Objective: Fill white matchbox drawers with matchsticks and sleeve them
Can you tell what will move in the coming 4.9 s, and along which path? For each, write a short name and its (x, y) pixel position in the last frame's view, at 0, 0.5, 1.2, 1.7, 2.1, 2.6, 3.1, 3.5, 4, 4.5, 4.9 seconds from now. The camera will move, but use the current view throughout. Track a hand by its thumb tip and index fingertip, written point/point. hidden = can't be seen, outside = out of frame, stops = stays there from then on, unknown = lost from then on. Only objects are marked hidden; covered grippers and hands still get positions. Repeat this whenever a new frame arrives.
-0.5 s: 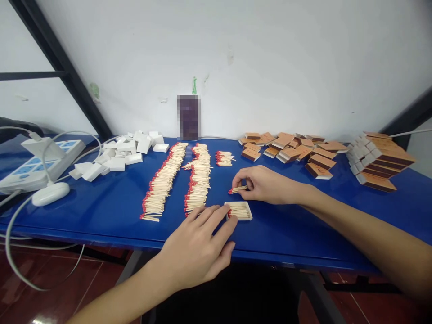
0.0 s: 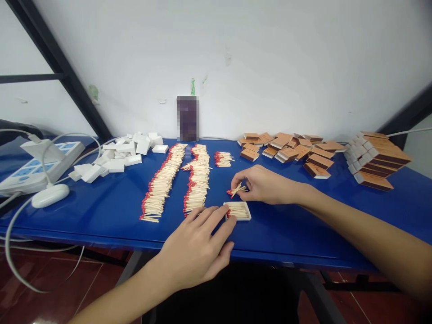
small bunch of red-tipped matchsticks: (236, 190) (237, 190) (247, 176) (237, 204) (237, 206) (237, 207) (237, 209) (238, 209) hidden hidden hidden
right hand: (241, 195)/(233, 194) (241, 194)/(234, 194) (245, 181)/(245, 181) (233, 214)/(237, 210) (234, 215)/(237, 211) (234, 210)/(236, 213) (237, 214)/(236, 213) (235, 215)/(233, 215) (240, 216)/(242, 213) (241, 211)/(245, 213) (241, 205)/(244, 206)

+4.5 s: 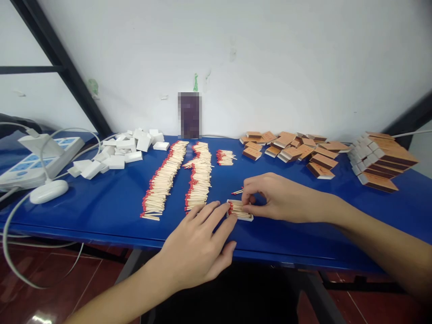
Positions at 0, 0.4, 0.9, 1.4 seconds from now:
right hand: (243, 210)/(248, 212) (244, 204)/(246, 205) (243, 214)/(251, 215) (246, 194)/(250, 197)

